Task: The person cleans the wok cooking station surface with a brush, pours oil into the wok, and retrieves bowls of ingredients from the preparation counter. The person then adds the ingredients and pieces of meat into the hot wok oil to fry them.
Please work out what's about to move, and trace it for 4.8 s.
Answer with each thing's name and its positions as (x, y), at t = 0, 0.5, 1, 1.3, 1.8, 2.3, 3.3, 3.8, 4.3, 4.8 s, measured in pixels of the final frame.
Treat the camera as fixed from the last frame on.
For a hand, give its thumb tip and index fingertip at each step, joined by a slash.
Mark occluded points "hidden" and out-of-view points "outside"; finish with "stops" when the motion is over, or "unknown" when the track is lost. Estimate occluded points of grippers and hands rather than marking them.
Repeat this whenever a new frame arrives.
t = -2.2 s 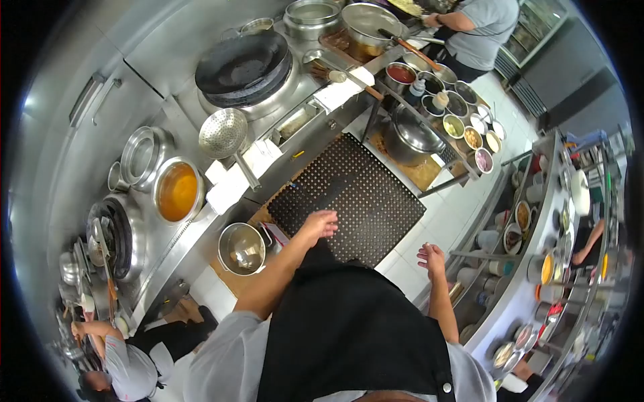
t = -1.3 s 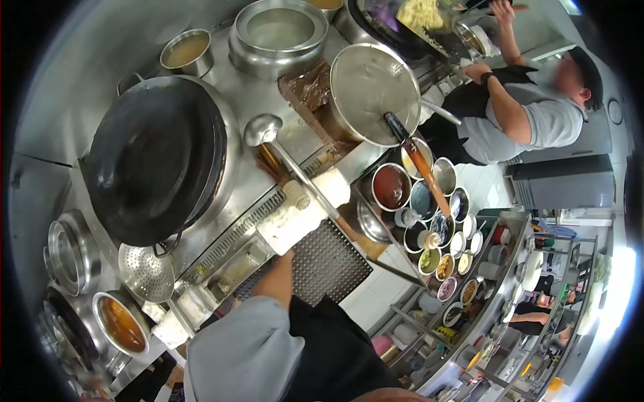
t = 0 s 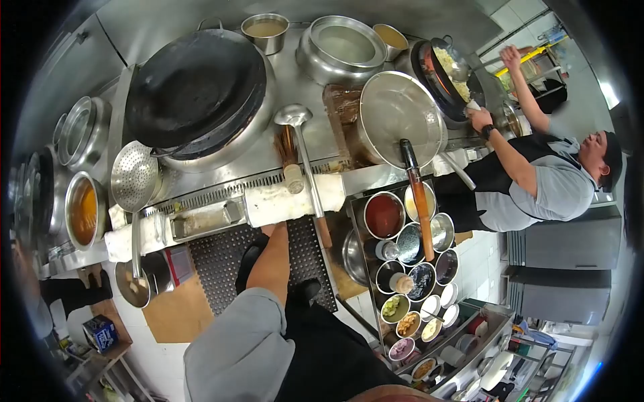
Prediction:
black wok: (191, 88) (191, 88) (191, 88) (191, 88) (191, 88) (191, 88) (191, 88) (191, 85) (195, 100) (163, 89)
small white cloth: hidden hidden hidden outside outside outside (203, 278) (165, 156) (184, 186) (97, 153)
long steel ladle: (305, 161) (305, 161) (305, 161) (305, 161) (305, 161) (305, 161) (305, 161) (306, 156) (260, 108) (247, 101)
left hand: (277, 200)/(271, 201) (271, 214)/(269, 215) (276, 220)/(274, 224) (272, 289)/(269, 284) (290, 369)/(295, 365) outside (214, 278)/(218, 267) (150, 137)/(165, 141) (183, 172)/(184, 168) (104, 152)/(100, 146)
right hand: (354, 348)/(353, 346) (300, 380)/(300, 379) (270, 389)/(264, 389) (278, 394)/(273, 393) outside outside (326, 326)/(324, 321) (318, 215)/(326, 211) (284, 198)/(286, 209) (264, 178)/(272, 161)

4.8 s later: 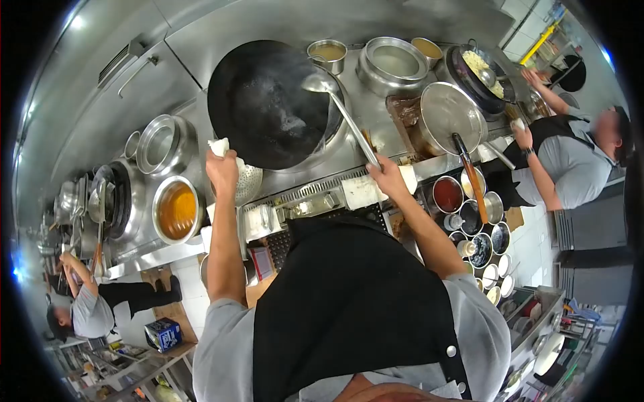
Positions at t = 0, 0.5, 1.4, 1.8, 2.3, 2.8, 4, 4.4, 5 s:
black wok: (268, 105) (288, 97) (278, 108) stops
small white cloth: (221, 150) (231, 136) (238, 220) (268, 217) (236, 249) (180, 225) (197, 228) (217, 234) (225, 240)
long steel ladle: (344, 113) (331, 148) (370, 135) stops
bamboo wok brush: (369, 147) (369, 147) (367, 150) (295, 172) (251, 198) (259, 194) (260, 201) (289, 183) (295, 188)
perforated steel skimmer: (245, 182) (245, 182) (245, 182) (245, 182) (228, 176) (206, 173) (203, 173) (210, 171) (215, 173)
left hand: (230, 149)/(223, 145) (243, 138)/(229, 133) (244, 208)/(234, 211) (275, 225)/(263, 219) (237, 241)/(238, 243) (184, 221)/(174, 224) (201, 227)/(189, 227) (220, 231)/(207, 229) (230, 237)/(218, 237)
right hand: (369, 164)/(371, 153) (363, 182)/(364, 168) (365, 165)/(372, 147) (309, 175)/(302, 166) (257, 191)/(252, 188) (265, 190)/(264, 185) (259, 192)/(260, 192) (296, 181)/(298, 178) (300, 177)/(303, 176)

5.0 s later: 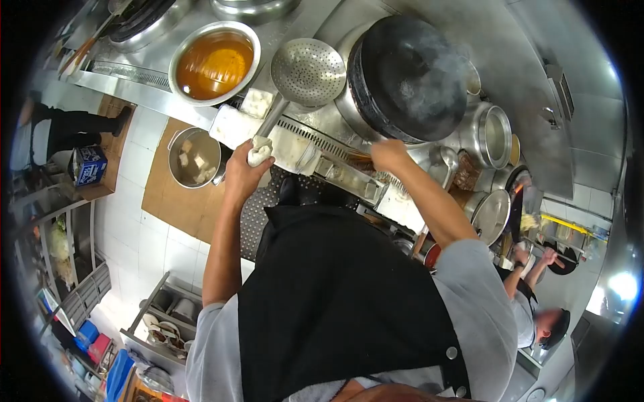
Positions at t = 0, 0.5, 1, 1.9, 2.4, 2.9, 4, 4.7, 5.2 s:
small white cloth: (260, 152) (262, 161) (262, 164) (270, 171) (272, 177) (262, 173) (371, 116) (383, 124) (389, 127)
bamboo wok brush: (362, 159) (386, 167) (369, 151) (421, 187) (425, 172) (429, 190) (439, 197) (431, 172) (427, 201)
perforated steel skimmer: (308, 72) (308, 79) (309, 84) (304, 86) (303, 89) (306, 88) stops
left hand: (271, 157)/(253, 141) (274, 166)/(261, 149) (273, 168)/(262, 154) (280, 175)/(269, 162) (282, 180)/(270, 170) (273, 180)/(265, 165) (386, 99)/(380, 106) (393, 113)/(389, 115) (399, 114)/(395, 117)
right hand: (380, 160)/(381, 159) (401, 170)/(401, 168) (377, 155)/(376, 152) (437, 190)/(436, 187) (433, 185)/(430, 179) (431, 197)/(434, 195) (432, 220)/(441, 217) (418, 187)/(426, 187) (426, 212)/(420, 206)

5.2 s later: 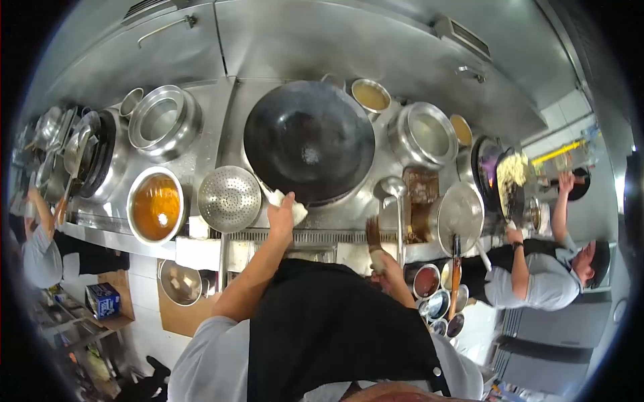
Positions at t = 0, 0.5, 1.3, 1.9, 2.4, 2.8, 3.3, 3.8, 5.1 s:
small white cloth: (290, 207) (291, 206) (245, 247) (282, 222) (290, 211) (337, 258) (423, 234) (426, 208) (311, 31)
bamboo wok brush: (375, 244) (349, 98) (272, 164) (367, 225) stops
mesh strainer with wooden handle: (460, 220) (460, 220) (460, 220) (460, 220) (460, 219) (480, 178) (455, 154) (487, 239) (333, 133)
steel oil pot: (439, 221) (439, 221) (439, 221) (439, 221) (439, 221) (439, 221) (439, 221) (443, 216) (324, 76)
left hand: (292, 191)/(291, 196) (292, 190)/(292, 192) (255, 252)/(251, 239) (276, 201)/(286, 211) (287, 188)/(294, 196) (346, 246)/(344, 242) (437, 218)/(426, 224) (433, 208)/(428, 202) (303, 35)/(298, 30)
right hand: (381, 254)/(376, 249) (345, 115)/(352, 111) (282, 177)/(285, 169) (367, 242)/(375, 230) (463, 285)/(474, 283) (480, 274)/(479, 267) (486, 256)/(493, 240) (471, 318)/(477, 311) (366, 233)/(365, 232)

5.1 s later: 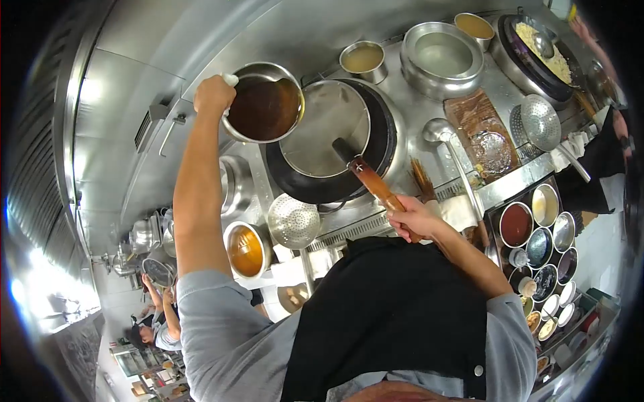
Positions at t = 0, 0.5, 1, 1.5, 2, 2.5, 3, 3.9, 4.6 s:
small white cloth: (228, 80) (233, 97) (262, 93) (281, 95) (213, 89) (395, 77) (479, 137) (317, 286) (330, 210)
mesh strainer with wooden handle: (324, 129) (303, 135) (306, 137) (308, 139) (336, 112) (490, 46) (536, 73) (517, 116) (516, 118)
steel oil pot: (263, 103) (258, 118) (274, 121) (267, 119) (255, 98) (438, 90) (501, 130) (496, 141) (496, 141)
left hand: (224, 90)/(222, 87) (230, 105)/(225, 99) (257, 103)/(252, 93) (276, 104)/(270, 93) (218, 94)/(209, 88) (408, 84)/(394, 80) (489, 125)/(479, 134) (322, 282)/(310, 280) (329, 197)/(330, 198)
right hand: (388, 212)/(389, 210) (359, 205)/(362, 203) (358, 205)/(363, 204) (358, 207)/(362, 206) (400, 193)/(404, 194) (575, 176)/(575, 161) (571, 204)/(571, 201) (527, 214)/(536, 196) (472, 231)/(480, 224)

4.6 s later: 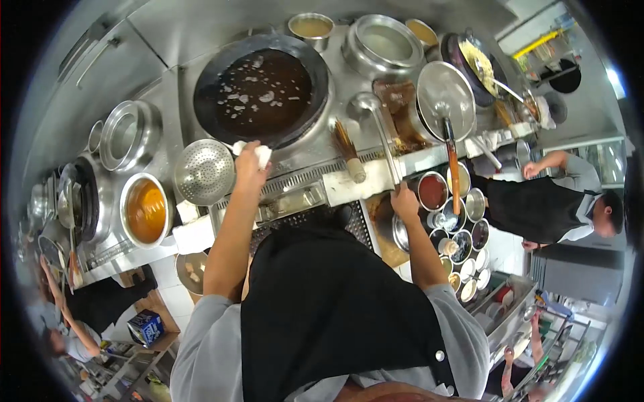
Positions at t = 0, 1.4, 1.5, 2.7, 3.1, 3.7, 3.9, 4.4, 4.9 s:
small white cloth: (256, 154) (306, 160) (302, 160) (277, 171) (277, 170) (269, 174) stops
long steel ladle: (383, 141) (336, 121) (336, 123) (328, 141) (327, 142) (321, 144) stops
bamboo wok brush: (349, 152) (403, 147) (402, 148) (384, 144) (390, 144) (373, 154) (368, 147) (361, 138) (386, 147)
left hand: (257, 138)/(257, 140) (315, 156)/(315, 156) (312, 157)/(312, 158) (287, 172)/(289, 169) (288, 171)/(290, 168) (279, 176)/(281, 173) (277, 178)/(279, 175) stops
right hand: (394, 190)/(401, 185) (406, 144)/(405, 147) (397, 145)/(399, 148) (379, 139)/(376, 141) (385, 138)/(384, 141) (363, 146)/(371, 154) (357, 142)/(363, 149) (350, 134)/(359, 142) (375, 139)/(378, 141)

